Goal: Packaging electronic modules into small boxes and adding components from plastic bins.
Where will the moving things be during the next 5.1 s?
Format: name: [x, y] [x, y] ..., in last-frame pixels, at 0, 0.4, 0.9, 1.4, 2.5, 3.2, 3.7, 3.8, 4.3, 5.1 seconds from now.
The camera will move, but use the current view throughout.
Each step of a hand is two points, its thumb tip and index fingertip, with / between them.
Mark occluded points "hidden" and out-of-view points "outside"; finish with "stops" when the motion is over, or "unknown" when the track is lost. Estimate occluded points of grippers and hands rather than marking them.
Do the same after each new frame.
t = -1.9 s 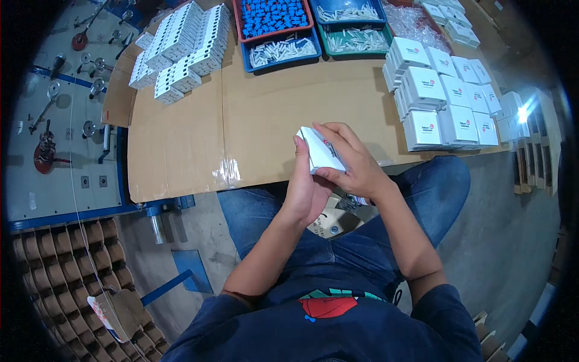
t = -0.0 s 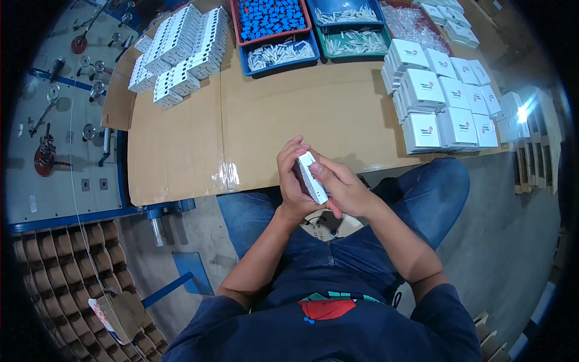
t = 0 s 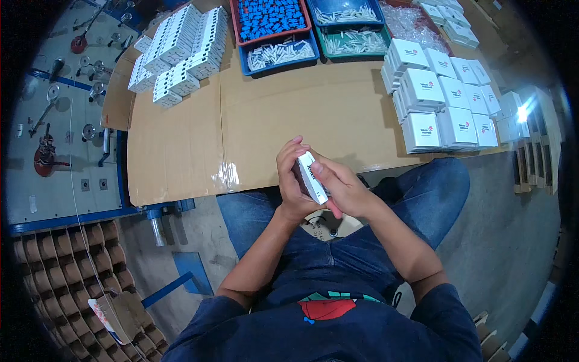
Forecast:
white square module base: [309, 179] [310, 182] [312, 183] [303, 158] [299, 158] [311, 169] [316, 166] [317, 163] [292, 140] [290, 136]
white square lid with logo: [316, 176] [316, 180] [318, 181] [309, 155] [308, 155] [313, 156] [337, 133] [345, 120] [344, 126] [333, 135]
left hand: [347, 203]/[301, 149] [347, 205]/[300, 152] [347, 204]/[302, 154] [318, 180]/[282, 134] [299, 169]/[289, 133] [274, 141]/[318, 139] [291, 145]/[327, 140] [300, 146]/[324, 139] [295, 138]/[274, 127] [294, 154]/[271, 120]
right hand: [315, 164]/[297, 153] [318, 164]/[297, 156] [319, 163]/[301, 171] [315, 167]/[304, 138] [317, 170]/[309, 139] [320, 184]/[312, 148] [344, 144]/[337, 130] [354, 128]/[349, 124] [342, 133]/[351, 124] [341, 149]/[349, 127]

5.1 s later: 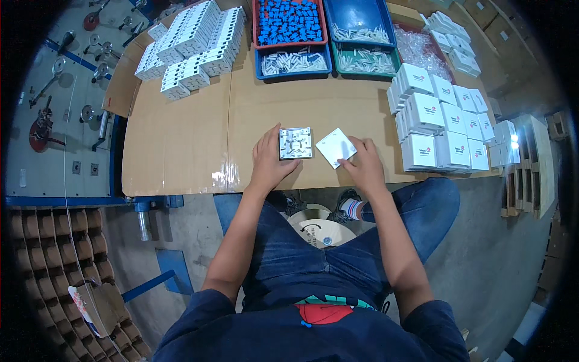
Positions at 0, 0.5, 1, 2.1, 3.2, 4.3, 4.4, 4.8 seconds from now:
small clear plastic bag: hidden hidden hidden hidden [405, 115] [323, 172] [322, 175] [329, 183]
left hand: [297, 161]/[279, 126] [298, 162]/[279, 130] [300, 165]/[280, 129] [276, 158]/[265, 141] [320, 162]/[321, 151] [317, 163]/[319, 159] [322, 168]/[320, 165] [329, 181]/[327, 177]
right hand: [342, 161]/[352, 141] [335, 158]/[344, 143] [341, 152]/[349, 140] [447, 78]/[444, 76] [417, 121]/[418, 120] [338, 165]/[334, 150] [337, 169]/[332, 153] [340, 190]/[339, 180]

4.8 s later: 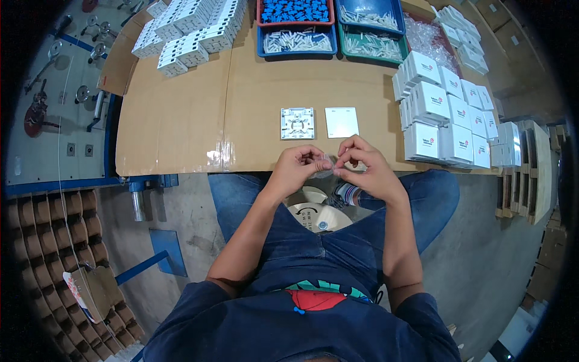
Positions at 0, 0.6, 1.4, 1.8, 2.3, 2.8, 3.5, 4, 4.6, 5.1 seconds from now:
small clear plastic bag: [328, 167] [326, 164] [323, 162] [317, 162] [319, 154] [313, 151] [321, 157] [317, 151] stops
small white tube: hidden hidden hidden hidden hidden hidden hidden [359, 62] [323, 145] hidden
left hand: [328, 164]/[326, 161] [322, 161]/[327, 156] [331, 172]/[330, 141] [327, 169]/[325, 148] [324, 163]/[320, 141] [319, 158]/[314, 137] [325, 163]/[321, 144] [323, 157]/[318, 137] stops
right hand: [339, 174]/[339, 164] [336, 169]/[335, 163] [339, 163]/[329, 153] [337, 168]/[323, 158] [357, 139]/[347, 133] [373, 55]/[371, 48] [367, 41]/[372, 43] [362, 67]/[365, 65] [330, 149]/[327, 147] [338, 111]/[336, 110]

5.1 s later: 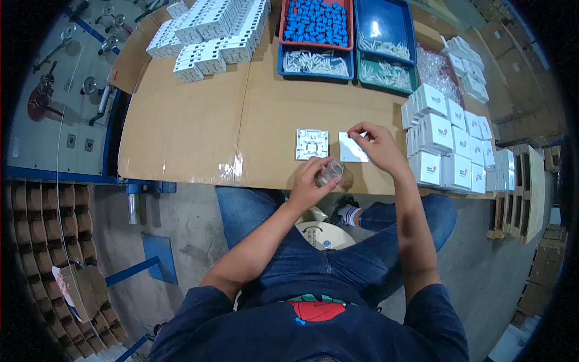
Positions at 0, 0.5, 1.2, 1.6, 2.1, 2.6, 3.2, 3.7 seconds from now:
small white tube: hidden hidden hidden hidden [381, 48] [349, 133] hidden hidden
right hand: [353, 136]/[350, 135] [355, 66]/[355, 66] [378, 52]/[382, 50] [378, 51]/[382, 50] [382, 45]/[385, 47] [352, 130]/[353, 131] [342, 174]/[341, 170] [345, 173]/[345, 170]

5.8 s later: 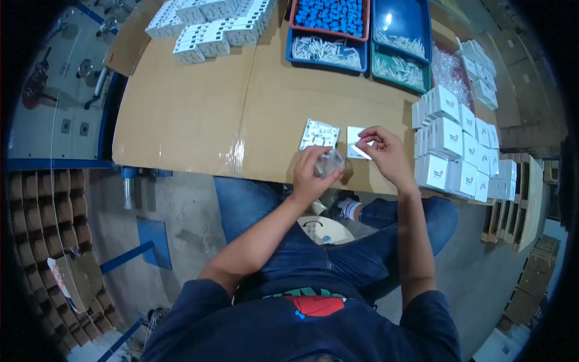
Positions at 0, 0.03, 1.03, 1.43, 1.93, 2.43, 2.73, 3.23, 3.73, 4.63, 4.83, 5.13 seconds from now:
right hand: [358, 141]/[357, 138] [358, 148]/[358, 144] [346, 160]/[345, 159] [370, 117]/[370, 116] [395, 76]/[393, 75] [390, 72]/[395, 74] [393, 72]/[396, 74] [354, 159]/[355, 158] [343, 165]/[344, 161] [399, 67]/[401, 67] [405, 54]/[407, 51] [394, 49]/[398, 50]

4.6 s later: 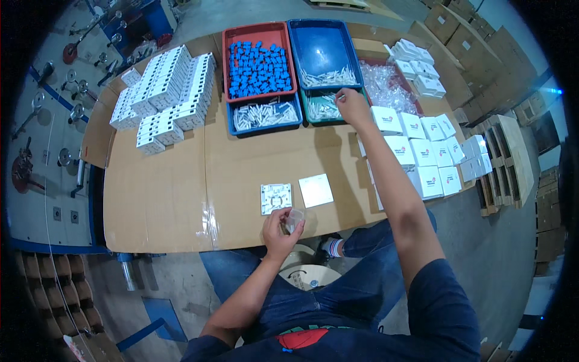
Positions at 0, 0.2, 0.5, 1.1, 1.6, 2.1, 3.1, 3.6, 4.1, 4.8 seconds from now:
small clear plastic bag: [293, 221] [294, 222] [293, 224] [294, 225] [294, 217] [295, 222] [309, 219] [315, 217] [312, 219] [312, 223]
small white tube: hidden hidden hidden [345, 74] [323, 176] [297, 214] hidden hidden hidden hidden
left hand: [302, 222]/[290, 210] [303, 223]/[290, 212] [302, 224]/[288, 213] [304, 224]/[291, 215] [305, 218]/[289, 206] [306, 224]/[292, 209] [300, 212]/[302, 210] [304, 211]/[309, 205] [298, 209]/[305, 206] [298, 211]/[306, 208]
right hand: [335, 101]/[337, 100] [339, 84]/[340, 81] [329, 83]/[333, 82] [341, 76]/[344, 77] [325, 174]/[322, 169] [304, 214]/[304, 210] [329, 208]/[324, 200] [326, 209]/[321, 204] stops

